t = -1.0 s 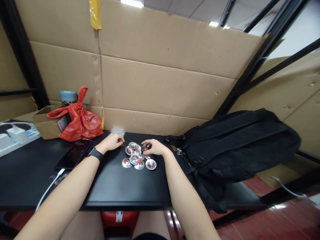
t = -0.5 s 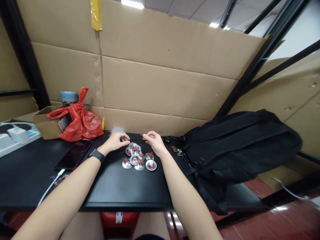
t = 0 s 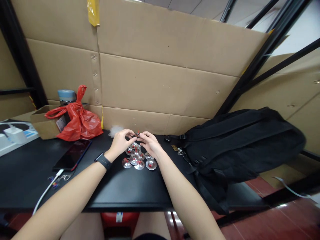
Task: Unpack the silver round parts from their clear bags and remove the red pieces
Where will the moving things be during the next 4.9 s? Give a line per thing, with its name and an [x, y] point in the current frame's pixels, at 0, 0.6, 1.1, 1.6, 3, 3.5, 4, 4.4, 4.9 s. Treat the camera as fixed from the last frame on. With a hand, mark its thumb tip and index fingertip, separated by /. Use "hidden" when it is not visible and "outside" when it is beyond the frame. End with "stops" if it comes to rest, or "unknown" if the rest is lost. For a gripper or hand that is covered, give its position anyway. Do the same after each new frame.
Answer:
silver round disc: [138, 137] [153, 136] [155, 145] hidden [157, 145] [157, 145] [157, 145] hidden hidden
silver round disc: hidden hidden hidden hidden [136, 146] [134, 144] [157, 141] [156, 144] [156, 144]
small red piece: [136, 136] [123, 138] [121, 144] hidden hidden hidden hidden hidden hidden
small red piece: hidden hidden hidden hidden hidden [132, 143] [120, 141] [120, 143] hidden
left hand: [136, 138]/[135, 136] [123, 138]/[122, 140] [120, 146]/[121, 145] unknown
right hand: [140, 135]/[143, 135] [151, 140]/[154, 135] [156, 147]/[156, 144] [145, 142]/[143, 140] [135, 144]/[133, 145] [135, 142]/[134, 142] [157, 136]/[156, 137] [159, 142]/[156, 141] [159, 142]/[156, 141]

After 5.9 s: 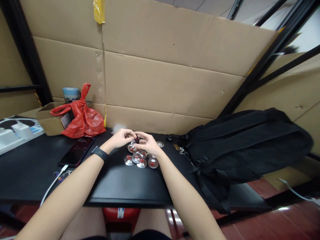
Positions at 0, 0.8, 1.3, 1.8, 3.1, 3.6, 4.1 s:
silver round disc: [137, 139] [158, 140] [159, 143] hidden [161, 144] hidden hidden
silver round disc: hidden hidden hidden hidden [137, 141] [159, 143] [158, 143]
small red piece: [135, 139] [122, 139] [123, 142] hidden hidden hidden hidden
left hand: [136, 139]/[136, 139] [120, 141]/[122, 139] [121, 143]/[123, 141] [122, 145]/[124, 142] [134, 141]/[134, 141] [120, 140]/[120, 141] [122, 140]/[122, 142]
right hand: [134, 147]/[133, 135] [155, 145]/[156, 138] [159, 148]/[159, 142] [148, 145]/[147, 141] [136, 140]/[139, 138] [157, 146]/[159, 141] [155, 142]/[155, 141]

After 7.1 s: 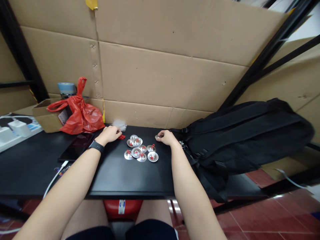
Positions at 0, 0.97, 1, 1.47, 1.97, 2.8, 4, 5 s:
silver round disc: hidden [135, 135] [135, 135] [137, 133] [159, 137] [161, 138] [161, 138] hidden
silver round disc: [138, 141] [138, 141] [138, 141] [138, 141] [138, 141] [139, 141] [137, 138] [144, 131]
small red piece: hidden hidden hidden [135, 133] [123, 133] hidden hidden hidden
small red piece: hidden hidden hidden hidden [138, 141] hidden [136, 138] [130, 130]
left hand: [121, 133]/[119, 136] [135, 136]/[134, 136] [135, 136]/[135, 136] [135, 133]/[134, 134] [121, 132]/[120, 134] [127, 134]/[129, 135] [136, 140]/[135, 140] [129, 131]/[127, 132]
right hand: [157, 140]/[158, 138] [137, 133]/[137, 134] [137, 133]/[137, 133] [136, 135]/[139, 128] [160, 137]/[161, 135] [140, 141]/[141, 139] [138, 136]/[138, 136] [140, 136]/[143, 129]

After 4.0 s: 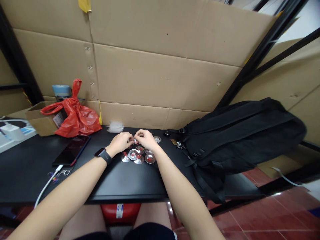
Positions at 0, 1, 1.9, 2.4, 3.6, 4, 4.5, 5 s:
silver round disc: [134, 139] [140, 133] [156, 139] hidden hidden hidden hidden hidden
silver round disc: [127, 144] [127, 144] [127, 144] hidden [140, 132] [157, 136] [156, 139] [157, 139]
small red piece: [133, 139] [127, 132] [119, 137] hidden hidden hidden hidden hidden
small red piece: [127, 144] [127, 144] [127, 144] hidden [127, 130] [120, 137] hidden hidden
left hand: [133, 142]/[132, 142] [126, 133]/[124, 134] [117, 138]/[119, 137] unknown
right hand: [134, 137]/[135, 138] [137, 137]/[139, 130] [155, 142]/[156, 138] [149, 139]/[149, 135] [135, 137]/[138, 128] [154, 139]/[156, 133] [154, 142]/[155, 136] [138, 141]/[137, 134]

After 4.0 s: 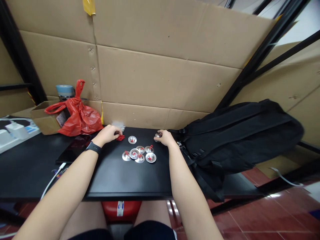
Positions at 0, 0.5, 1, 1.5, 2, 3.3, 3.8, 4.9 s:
silver round disc: [132, 140] [133, 140] [133, 141] [135, 133] [157, 138] hidden [159, 139] hidden
silver round disc: [149, 149] [149, 149] [149, 149] [149, 149] [149, 149] [141, 137] [135, 135] [157, 138]
small red piece: [132, 140] [132, 140] [133, 137] [134, 133] [120, 135] hidden hidden hidden
small red piece: [151, 147] [151, 147] [151, 147] [151, 147] [151, 147] [143, 139] [134, 135] [122, 136]
left hand: [119, 136]/[122, 136] [129, 139]/[133, 140] [132, 140]/[134, 140] [132, 133]/[130, 130] [122, 135]/[121, 132] [133, 138]/[134, 138] [135, 137]/[135, 137] [121, 135]/[121, 136]
right hand: [155, 139]/[157, 133] [155, 142]/[156, 136] [139, 140]/[139, 134] [133, 139]/[134, 130] [155, 141]/[156, 137] [142, 136]/[143, 138] [136, 133]/[137, 135] [156, 136]/[158, 134]

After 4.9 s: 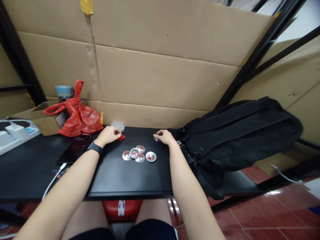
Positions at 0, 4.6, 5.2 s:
silver round disc: [141, 149] [139, 145] [143, 136]
right hand: [156, 135]/[158, 134] [142, 144]/[140, 145] [144, 137]/[144, 137]

